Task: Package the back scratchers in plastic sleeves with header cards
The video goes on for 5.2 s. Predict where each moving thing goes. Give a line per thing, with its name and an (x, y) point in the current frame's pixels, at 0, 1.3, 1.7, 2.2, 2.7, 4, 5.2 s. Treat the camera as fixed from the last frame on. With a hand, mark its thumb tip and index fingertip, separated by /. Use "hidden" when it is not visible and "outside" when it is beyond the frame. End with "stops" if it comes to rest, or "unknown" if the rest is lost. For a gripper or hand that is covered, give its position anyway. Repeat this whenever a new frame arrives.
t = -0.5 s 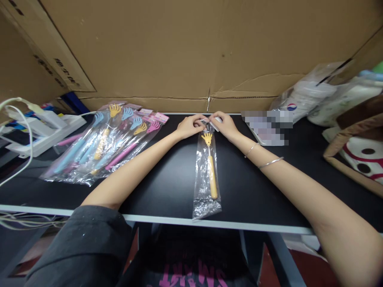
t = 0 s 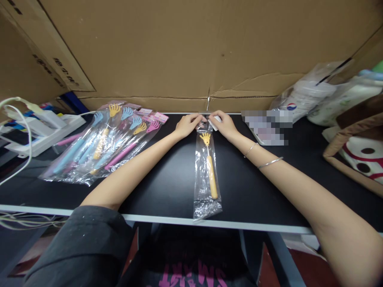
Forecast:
small white header card: (213, 123) (218, 109) (210, 115) (211, 114) (208, 115) (204, 118) (202, 124)
left hand: (202, 115)/(205, 122) (196, 111)/(198, 118) (201, 115)/(202, 120) (203, 118)/(203, 120) (202, 117)/(203, 120) (199, 115)/(203, 116) (198, 113)/(203, 118)
right hand: (209, 117)/(210, 119) (218, 106)/(220, 102) (210, 112)/(212, 109) (212, 111)/(213, 108) (210, 112)/(210, 110) (206, 118)/(207, 113) (203, 125)/(205, 119)

